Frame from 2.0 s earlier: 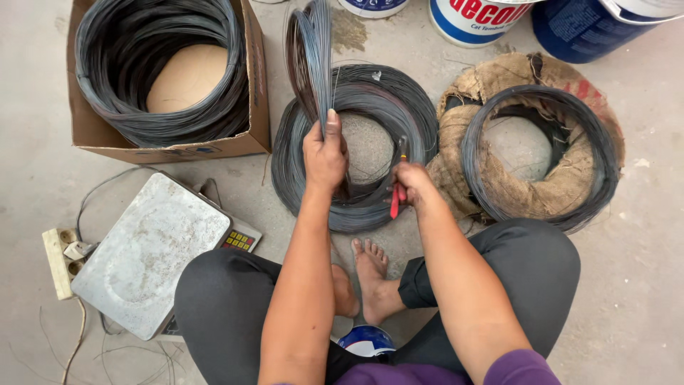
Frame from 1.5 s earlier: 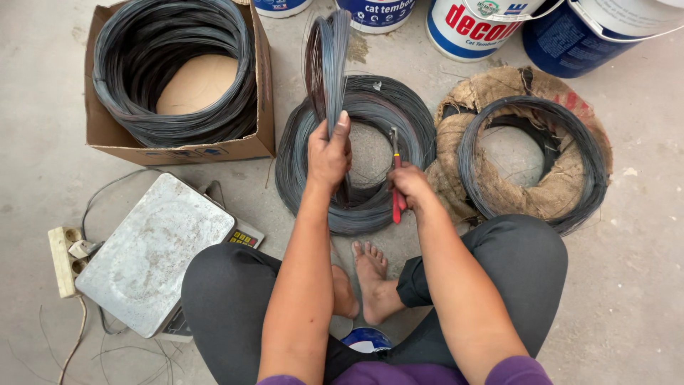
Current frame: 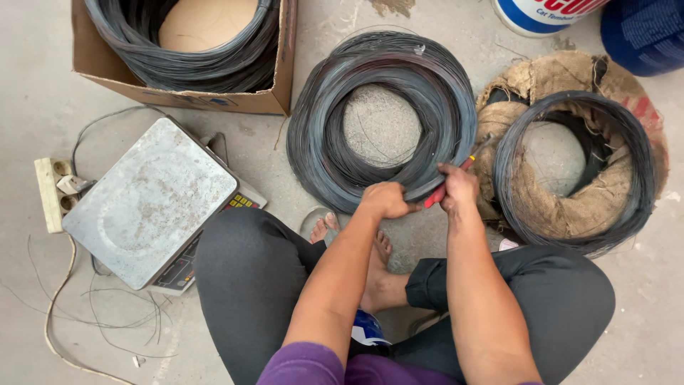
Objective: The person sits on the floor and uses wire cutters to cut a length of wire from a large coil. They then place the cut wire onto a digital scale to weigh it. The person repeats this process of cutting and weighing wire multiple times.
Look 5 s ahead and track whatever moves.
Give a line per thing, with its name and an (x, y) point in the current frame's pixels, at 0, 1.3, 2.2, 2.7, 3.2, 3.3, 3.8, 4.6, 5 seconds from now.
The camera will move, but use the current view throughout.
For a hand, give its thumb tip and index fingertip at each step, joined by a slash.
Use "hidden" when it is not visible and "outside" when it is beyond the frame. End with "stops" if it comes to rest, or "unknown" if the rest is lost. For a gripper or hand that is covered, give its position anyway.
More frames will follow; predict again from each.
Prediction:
red-handled wire cutters: (457, 173) (482, 148) (488, 150) (488, 148) (489, 131) (487, 137) (452, 163) (484, 144) (457, 102)
loose blue-gray wire loop bundle: (387, 128) (390, 123) (392, 116) (393, 110) (397, 127) (397, 126) (383, 132) (398, 125) (397, 95)
left hand: (420, 206)/(403, 203) (381, 194)/(377, 199) (384, 188)/(380, 196) (385, 187)/(380, 195) (408, 207)/(392, 199) (394, 204)/(390, 203) (375, 190)/(373, 196) (421, 200)/(408, 201) (394, 121)/(380, 137)
right hand: (433, 163)/(442, 164) (451, 159)/(459, 160) (458, 164)/(468, 165) (456, 164)/(467, 166) (457, 146)/(462, 150) (456, 152)/(464, 153) (428, 166)/(440, 172) (454, 150)/(456, 153) (428, 119)/(444, 116)

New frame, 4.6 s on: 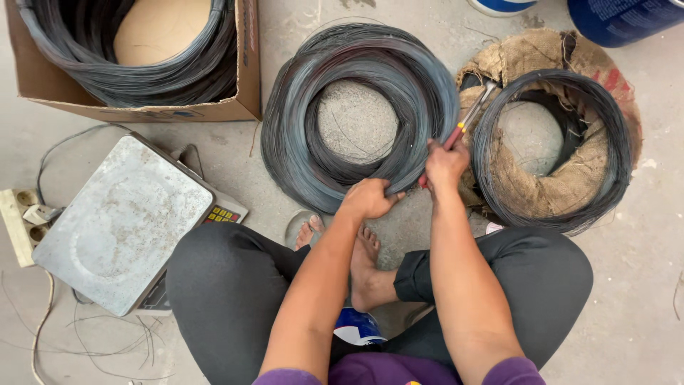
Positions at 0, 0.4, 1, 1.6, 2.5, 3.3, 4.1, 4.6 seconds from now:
red-handled wire cutters: (458, 130) (425, 93) (375, 154) (368, 147) (369, 45) (378, 111) (372, 89) (370, 88)
loose blue-gray wire loop bundle: (370, 120) (359, 92) (304, 53) (291, 98) (309, 79) (321, 88) stops
left hand: (401, 194)/(389, 195) (359, 119)/(348, 137) (293, 68)/(298, 106) (261, 99)/(273, 134) (283, 92)/(290, 134) (316, 101)/(327, 135) (326, 102)/(337, 131) (328, 104)/(338, 130)
right hand: (429, 140)/(431, 143) (396, 112)/(413, 107) (359, 171)/(366, 156) (354, 170)/(357, 148) (360, 87)/(366, 59) (367, 150)/(368, 114) (362, 128)/(362, 94) (361, 129)/(361, 94)

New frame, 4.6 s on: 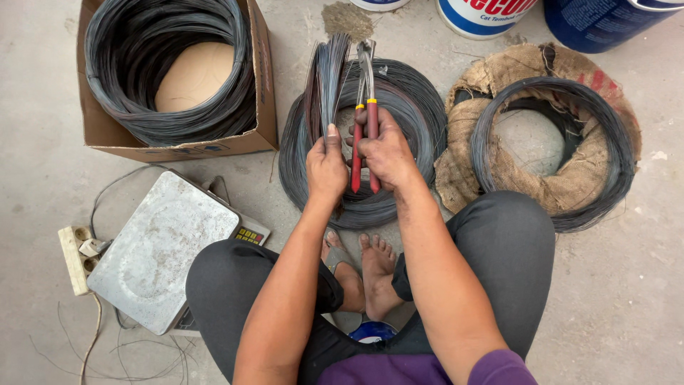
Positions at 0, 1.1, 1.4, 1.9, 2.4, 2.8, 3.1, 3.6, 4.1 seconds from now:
red-handled wire cutters: (366, 112) (375, 185) (388, 197) stops
loose blue-gray wire loop bundle: (327, 115) (305, 91) (327, 104) (190, 151) (166, 275) (176, 253) (178, 249) (174, 250) (171, 252)
left hand: (332, 129)/(343, 151) (310, 119)/(318, 149) (309, 130)/(318, 164) (133, 279)/(162, 272) (172, 356)/(191, 340) (189, 318)/(203, 315) (200, 310)/(210, 308) (209, 298)/(217, 308) (182, 318)/(202, 325)
right hand: (362, 147)/(359, 119) (364, 172)/(381, 180) (313, 179)/(307, 184) (294, 157)/(301, 171) (225, 217)/(231, 215) (226, 207)/(238, 195) (231, 207)/(243, 197) (213, 218)/(239, 195) (224, 221)/(249, 198)

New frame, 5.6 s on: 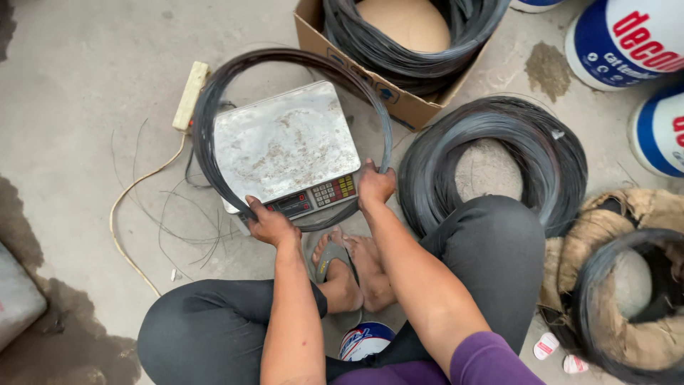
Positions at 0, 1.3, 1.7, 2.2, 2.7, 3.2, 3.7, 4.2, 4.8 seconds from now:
loose blue-gray wire loop bundle: (293, 139) (672, 222) (676, 219) (674, 207) (667, 204) (667, 197) outside outside outside
thin dark tied wire coil: (636, 305) outside outside outside outside outside outside outside outside
left hand: (248, 193)/(254, 202) (656, 221)/(639, 241) (656, 222)/(641, 243) (667, 212)/(644, 234) (655, 209)/(632, 230) (653, 205)/(632, 228) outside outside outside
right hand: (371, 161)/(375, 171) (631, 260)/(653, 271) (593, 260)/(623, 265) (649, 275)/(666, 265) (659, 249)/outside (609, 240)/(621, 258) (662, 255)/(662, 257) outside outside

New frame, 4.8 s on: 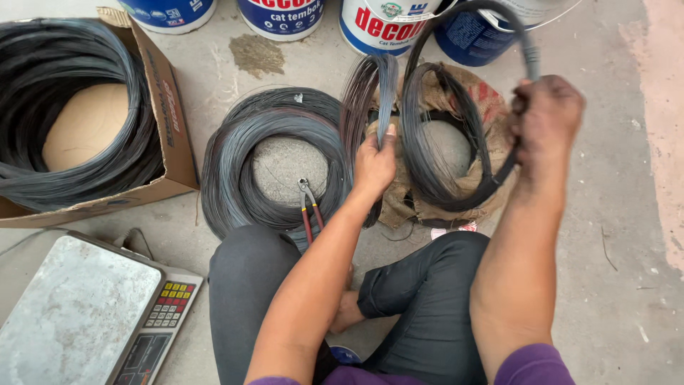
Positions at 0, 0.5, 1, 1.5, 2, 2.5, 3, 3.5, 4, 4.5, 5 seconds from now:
loose blue-gray wire loop bundle: (370, 130) (344, 125) (316, 110) (234, 153) (231, 157) (176, 189) outside outside (80, 340) (83, 333) (74, 337)
thin dark tied wire coil: (470, 105) (432, 109) (370, 106) (287, 145) (252, 135) (186, 188) (2, 336) outside (84, 337) (87, 330) (78, 335)
thin dark wire coil: (447, 137) (424, 147) (430, 146) stops
left hand: (390, 128)/(392, 125) (348, 115)/(355, 131) (316, 108)/(327, 138) (252, 124)/(273, 142) (260, 175)/(251, 155) (204, 262)/(197, 264) outside/(154, 352) outside outside outside outside
right hand: (520, 84)/(525, 95) (468, 79)/(470, 94) (364, 72)/(361, 89) (278, 114)/(277, 126) (227, 119)/(244, 121) (113, 133)/(127, 139) outside outside (108, 267)/(122, 256) (108, 272)/(123, 249) (101, 267)/(123, 238)

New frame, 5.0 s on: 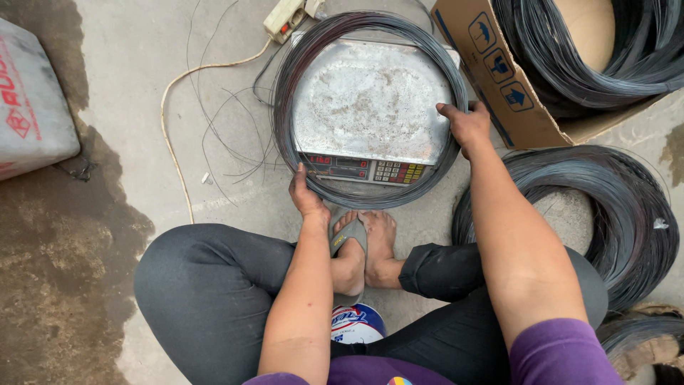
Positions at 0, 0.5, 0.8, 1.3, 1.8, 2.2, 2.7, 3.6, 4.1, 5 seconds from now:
loose blue-gray wire loop bundle: (370, 109) (369, 113) (395, 110) (668, 209) outside outside outside outside outside outside
thin dark tied wire coil: (373, 111) (372, 115) (398, 113) (669, 216) outside outside outside outside (623, 376) (635, 369)
left hand: (301, 161)/(306, 166) (310, 159)/(305, 170) (327, 164)/(322, 170) (494, 196)/(487, 201) outside outside outside outside outside outside
right hand: (440, 104)/(464, 105) (452, 112)/(462, 111) (494, 111)/(495, 105) outside outside outside outside outside outside outside

